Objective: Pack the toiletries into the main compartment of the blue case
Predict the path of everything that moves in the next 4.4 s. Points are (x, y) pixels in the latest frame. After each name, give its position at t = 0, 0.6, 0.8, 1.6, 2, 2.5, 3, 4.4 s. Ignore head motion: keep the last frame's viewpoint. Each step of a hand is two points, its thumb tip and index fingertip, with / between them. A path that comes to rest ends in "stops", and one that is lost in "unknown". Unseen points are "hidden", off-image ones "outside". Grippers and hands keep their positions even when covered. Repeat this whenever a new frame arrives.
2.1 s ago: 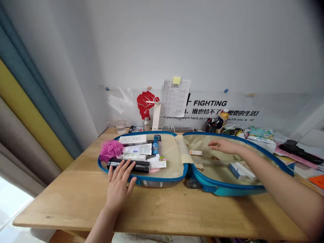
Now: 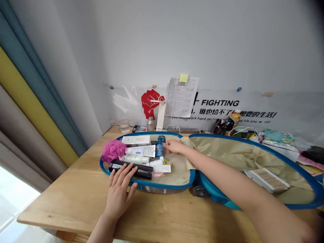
right hand: (162, 148)/(164, 148) (162, 143)/(163, 143) (162, 143)/(163, 144) (162, 146)/(164, 147) (162, 147)/(163, 147) (165, 139)/(164, 139) (163, 147)/(164, 148) unknown

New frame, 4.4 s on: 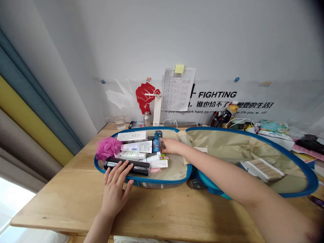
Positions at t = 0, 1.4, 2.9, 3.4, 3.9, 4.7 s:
small white and orange box: (201, 150) (199, 146) (161, 148) stops
clear box of cotton swabs: (265, 169) (265, 169) (265, 169) (260, 167) (253, 160) (123, 150)

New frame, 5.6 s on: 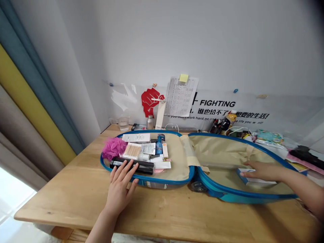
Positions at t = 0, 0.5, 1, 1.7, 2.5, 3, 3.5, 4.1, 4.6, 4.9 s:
blue suitcase: (201, 166) (201, 166) (201, 166) (201, 166) (201, 166) (204, 168) (186, 169) (160, 171) stops
white and blue box: (255, 177) (253, 178) (212, 167) (152, 151) (153, 151) (153, 151) (153, 151) (153, 151) (153, 151) (102, 149)
left hand: (134, 177)/(138, 163) (134, 177)/(137, 163) (134, 177)/(138, 164) (135, 177)/(138, 164) (144, 181)/(149, 169) (169, 181)/(173, 180) (141, 182)/(146, 181) (98, 187)/(104, 182) (86, 166)/(86, 158) (102, 151)/(91, 144)

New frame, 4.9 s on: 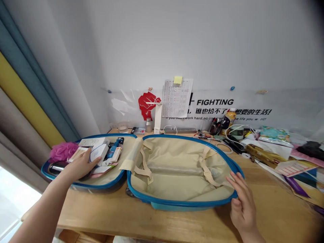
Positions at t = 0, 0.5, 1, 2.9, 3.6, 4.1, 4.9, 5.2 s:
white and blue box: (99, 154) (102, 141) (196, 178) (203, 181) stops
long white carton: (92, 142) (92, 142) (92, 142) hidden (177, 147) (173, 173) (171, 176) (171, 176)
left hand: (100, 156)/(90, 149) (106, 144)/(95, 134) (191, 187)/(192, 165) unknown

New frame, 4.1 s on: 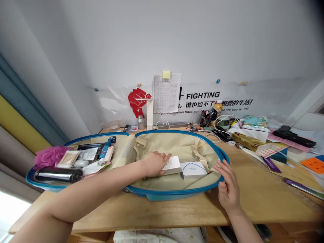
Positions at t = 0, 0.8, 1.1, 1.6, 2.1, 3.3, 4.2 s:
black cylindrical bottle: (58, 175) (58, 175) (57, 174) (63, 174) (64, 172) (167, 178) (159, 179)
left hand: (165, 173)/(171, 155) (148, 153)/(150, 145) (81, 175)/(84, 161) (75, 174)/(80, 166) (74, 169)/(77, 168) (174, 188)/(180, 166) (149, 184)/(149, 171)

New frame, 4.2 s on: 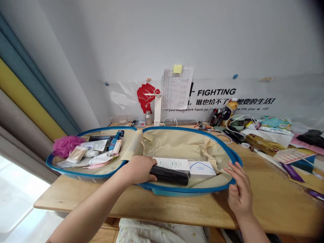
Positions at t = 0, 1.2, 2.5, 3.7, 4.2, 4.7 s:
white toothpaste tube: (96, 145) (96, 145) (96, 145) (98, 142) (102, 138) (97, 131)
left hand: (155, 179)/(155, 166) (158, 183)/(155, 169) (140, 153)/(141, 155) (100, 144)/(99, 139) (103, 139)/(103, 136) (102, 132)/(98, 130)

